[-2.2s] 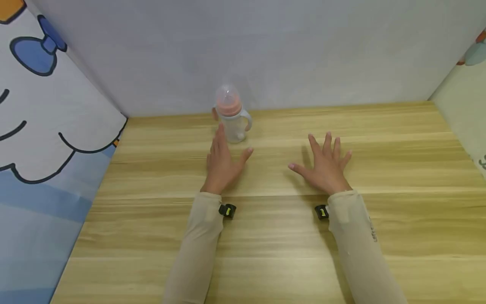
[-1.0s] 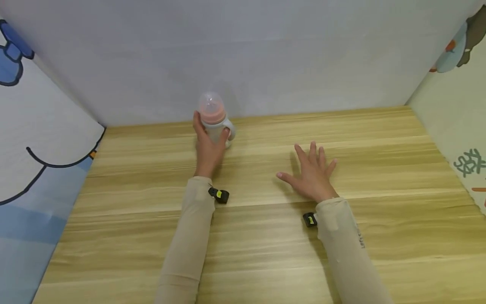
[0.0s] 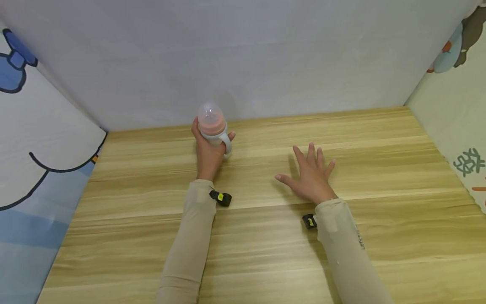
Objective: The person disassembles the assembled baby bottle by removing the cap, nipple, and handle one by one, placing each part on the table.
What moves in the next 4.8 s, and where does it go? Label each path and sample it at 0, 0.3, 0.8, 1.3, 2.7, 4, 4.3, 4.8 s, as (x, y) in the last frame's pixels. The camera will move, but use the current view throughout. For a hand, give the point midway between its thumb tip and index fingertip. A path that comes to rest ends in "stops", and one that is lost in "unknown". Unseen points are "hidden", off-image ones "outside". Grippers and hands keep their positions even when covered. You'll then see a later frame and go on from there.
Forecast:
clear baby bottle body with white handles: (216, 139) (216, 140) (224, 144) (232, 156) (247, 173) (254, 178) stops
clear dome bottle cap: (210, 114) (211, 116) (220, 116) (237, 127) (263, 150) (274, 152) stops
pink collar with nipple and straw: (212, 124) (213, 127) (221, 128) (234, 138) (254, 158) (262, 162) stops
left hand: (215, 126) (217, 128) (227, 132) (233, 143) (248, 163) (254, 166) stops

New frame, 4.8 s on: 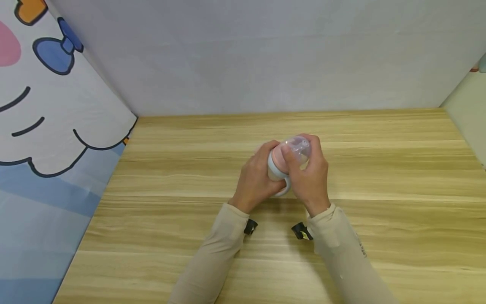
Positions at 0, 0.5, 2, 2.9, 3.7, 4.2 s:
clear baby bottle body with white handles: (275, 172) (277, 174) (280, 174) (284, 176) stops
clear dome bottle cap: (298, 149) (299, 150) (302, 152) (303, 154) (304, 154) (308, 155)
pink collar with nipple and straw: (284, 157) (286, 159) (290, 160) (294, 162) (296, 162) (297, 167)
left hand: (276, 161) (277, 163) (281, 163) (285, 165) stops
right hand: (285, 143) (287, 145) (291, 143) (296, 143) (299, 142) (303, 140)

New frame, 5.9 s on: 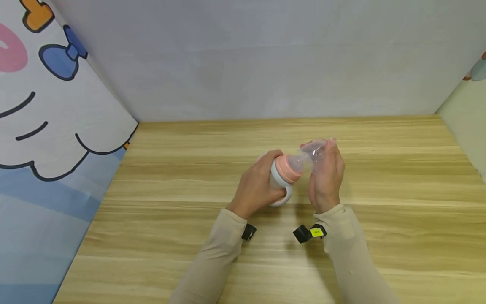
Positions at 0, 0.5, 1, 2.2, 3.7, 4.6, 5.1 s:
clear dome bottle cap: (315, 154) (317, 153) (329, 150) (359, 149) (357, 156) (356, 159) (354, 161)
right hand: (313, 142) (316, 141) (327, 137) (346, 136) (347, 142) (345, 147) (342, 149)

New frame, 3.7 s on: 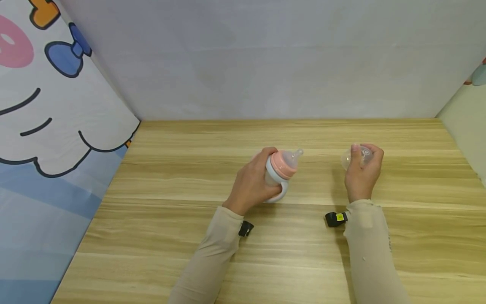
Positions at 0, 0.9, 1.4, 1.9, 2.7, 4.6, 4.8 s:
clear dome bottle cap: (358, 158) (357, 161) (356, 163) (356, 164) (357, 165) (352, 169) (352, 169)
right hand: (349, 144) (347, 148) (344, 151) (343, 153) (344, 154) (343, 141) (333, 142)

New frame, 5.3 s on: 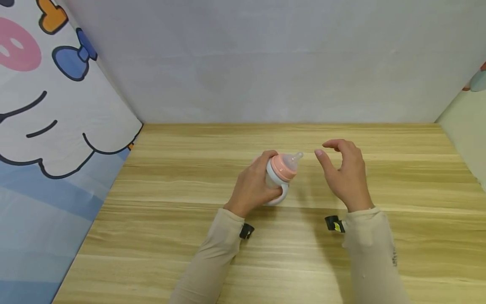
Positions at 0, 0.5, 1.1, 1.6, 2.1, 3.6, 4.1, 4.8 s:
right hand: (312, 149) (286, 154) (282, 159) (281, 167) (280, 167) (280, 162) (280, 159) (285, 162)

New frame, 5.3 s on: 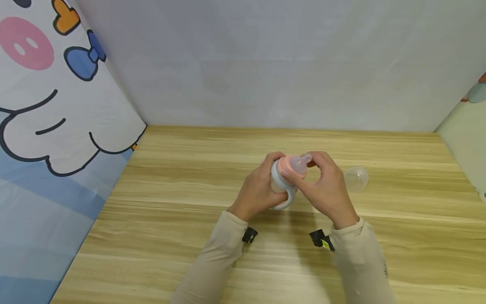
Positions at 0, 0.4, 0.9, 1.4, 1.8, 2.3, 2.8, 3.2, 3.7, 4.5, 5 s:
clear baby bottle body with white handles: (280, 184) (280, 184) (280, 184) (281, 183) (280, 181) (279, 179) (278, 179) (274, 177) (268, 174) (261, 171) (259, 170)
pink collar with nipple and straw: (294, 167) (294, 167) (296, 168) (298, 165) (305, 161) (318, 154) (328, 151) (331, 150) (337, 148) (343, 147) (326, 154)
left hand: (279, 174) (279, 173) (280, 174) (279, 173) (278, 173) (276, 172) (277, 172) (273, 171) (268, 169) (262, 165) (260, 164)
right hand: (286, 168) (285, 164) (282, 168) (285, 165) (292, 159) (304, 152) (314, 149) (316, 149) (321, 147) (327, 145) (312, 152)

